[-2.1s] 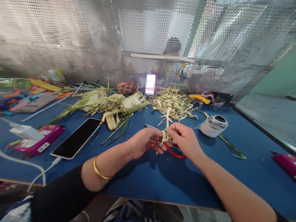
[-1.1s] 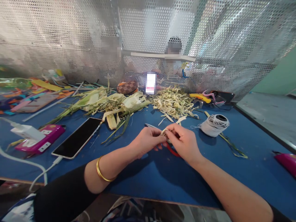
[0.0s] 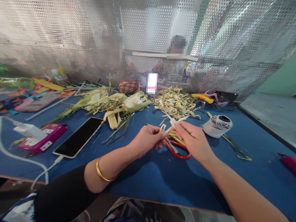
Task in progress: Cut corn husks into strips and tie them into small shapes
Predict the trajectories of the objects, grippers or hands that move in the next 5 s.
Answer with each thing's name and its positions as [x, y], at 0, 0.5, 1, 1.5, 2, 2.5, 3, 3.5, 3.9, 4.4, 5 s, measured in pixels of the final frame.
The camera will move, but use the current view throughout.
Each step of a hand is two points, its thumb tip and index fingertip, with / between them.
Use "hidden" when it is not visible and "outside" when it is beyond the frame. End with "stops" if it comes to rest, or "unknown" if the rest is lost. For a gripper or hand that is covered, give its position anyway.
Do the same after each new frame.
knotted pale corn husk strip: [165, 129] [165, 130] [164, 130] [164, 132] [164, 132] [165, 135] [166, 138] [166, 137] [170, 146] [169, 147] [170, 143]
left hand: [170, 134]/[166, 141] [166, 135]/[166, 142] [165, 136]/[166, 143] [164, 137]/[163, 145] [166, 137]/[164, 144] [163, 140]/[159, 146] [165, 142]/[161, 149] [164, 143]/[163, 149] [165, 149]/[165, 156] [173, 158]/[168, 161] [174, 147]/[173, 156]
right hand: [175, 125]/[173, 134] [171, 133]/[176, 143] [170, 134]/[171, 143] [168, 133]/[169, 140] [169, 131]/[168, 135] [166, 136]/[164, 135] [169, 138]/[167, 137] [166, 137]/[166, 139] [168, 130]/[171, 137] [176, 122]/[176, 128] [179, 121]/[177, 124]

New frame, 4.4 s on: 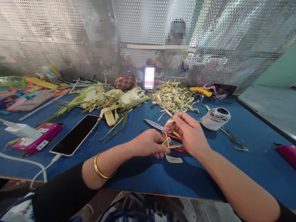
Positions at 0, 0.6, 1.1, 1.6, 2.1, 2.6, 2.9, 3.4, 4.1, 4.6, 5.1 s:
knotted pale corn husk strip: [167, 142] [168, 137] [164, 130] [153, 123] [155, 121] [156, 120] [157, 121] [158, 125] [163, 135] [167, 147] [166, 143]
left hand: [171, 152]/[166, 155] [172, 141]/[171, 150] [169, 133]/[167, 141] [162, 124]/[161, 129] [163, 123]/[163, 125] [159, 121]/[162, 122] [158, 115]/[162, 122] [163, 123]/[162, 127] [171, 136]/[169, 142] [175, 145]/[172, 151] [174, 152]/[174, 158]
right hand: [173, 116]/[173, 122] [176, 115]/[175, 118] [168, 122]/[167, 123] [156, 141]/[152, 140] [157, 138]/[158, 140] [168, 138]/[161, 129] [161, 129]/[164, 135] [167, 131]/[174, 140] [165, 123]/[173, 133] [157, 135]/[161, 135] [161, 130]/[167, 134]

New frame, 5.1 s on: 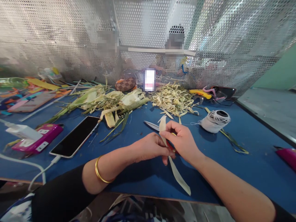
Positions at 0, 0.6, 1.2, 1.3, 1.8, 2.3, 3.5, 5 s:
knotted pale corn husk strip: [166, 146] [165, 137] [166, 138] [166, 138] [159, 127] [159, 129] [166, 145] [161, 126]
left hand: [174, 154]/[174, 161] [171, 130]/[173, 143] [170, 139]/[171, 145] [170, 139]/[171, 145] [164, 130]/[167, 129] [166, 131]/[166, 129] [170, 142]/[168, 150] [165, 126]/[163, 130]
right hand: [162, 132]/[167, 136] [181, 113]/[183, 111] [167, 123]/[170, 129] [167, 123]/[169, 128] [159, 141]/[154, 139] [160, 146]/[160, 151] [164, 130]/[167, 136] [164, 131]/[171, 141]

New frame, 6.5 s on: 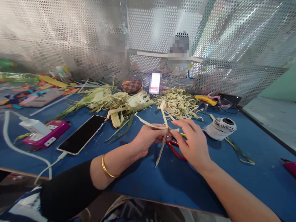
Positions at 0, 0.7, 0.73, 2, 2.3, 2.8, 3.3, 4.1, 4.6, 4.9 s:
knotted pale corn husk strip: [166, 128] [173, 130] [172, 129] [170, 142] [169, 152] [162, 134] [165, 133] [166, 134] [163, 132] [161, 130]
left hand: [171, 132]/[170, 130] [166, 123]/[165, 123] [169, 126]/[169, 131] [176, 144]/[173, 151] [179, 149]/[174, 158] [164, 131]/[166, 138] [165, 129]/[168, 134] [173, 134]/[170, 137] [167, 131]/[168, 133] [162, 129]/[163, 129]
right hand: [172, 132]/[169, 127] [177, 128]/[175, 131] [176, 129]/[173, 132] [169, 133]/[169, 137] [171, 130]/[172, 135] [165, 140]/[164, 145] [168, 137]/[167, 141] [167, 137]/[165, 140] [172, 131]/[172, 129] [170, 139]/[163, 137]

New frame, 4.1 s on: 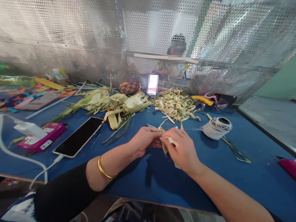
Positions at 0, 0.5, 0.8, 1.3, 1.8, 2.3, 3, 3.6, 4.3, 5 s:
knotted pale corn husk strip: [163, 134] [160, 132] [158, 131] [162, 131] [165, 132] [162, 130] [165, 131] [166, 133] [171, 146] [165, 136]
left hand: [169, 135]/[167, 137] [165, 132]/[165, 133] [159, 130]/[160, 129] [165, 134]/[167, 136] [170, 138]/[169, 140] [165, 131]/[162, 131] [166, 133]/[167, 135] [164, 137]/[167, 138] [173, 152]/[173, 156] [174, 138]/[167, 145]
right hand: [164, 137]/[162, 141] [169, 132]/[169, 130] [167, 139]/[160, 138] [170, 131]/[169, 132] [168, 131]/[172, 137] [168, 136]/[164, 138] [169, 131]/[174, 141] [166, 136]/[172, 143] [174, 126]/[175, 132] [170, 131]/[171, 132]

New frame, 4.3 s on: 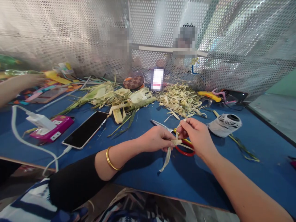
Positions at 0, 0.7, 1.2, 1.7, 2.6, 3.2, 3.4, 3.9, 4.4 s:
knotted pale corn husk strip: [176, 142] [170, 132] [168, 129] [169, 126] [165, 123] [166, 126] [167, 127] [171, 135] [170, 138]
left hand: [178, 147]/[177, 151] [180, 134]/[172, 141] [173, 132]/[169, 137] [177, 130]/[170, 135] [168, 120]/[168, 125] [168, 124]/[168, 128] [170, 123]/[168, 128] [178, 130]/[171, 138] [180, 137]/[172, 144]
right hand: [179, 121]/[180, 128] [176, 127]/[176, 127] [175, 131]/[171, 131] [165, 138]/[163, 141] [166, 133]/[170, 132] [173, 132]/[182, 145] [173, 128]/[176, 140] [175, 124]/[177, 130] [181, 121]/[183, 116]

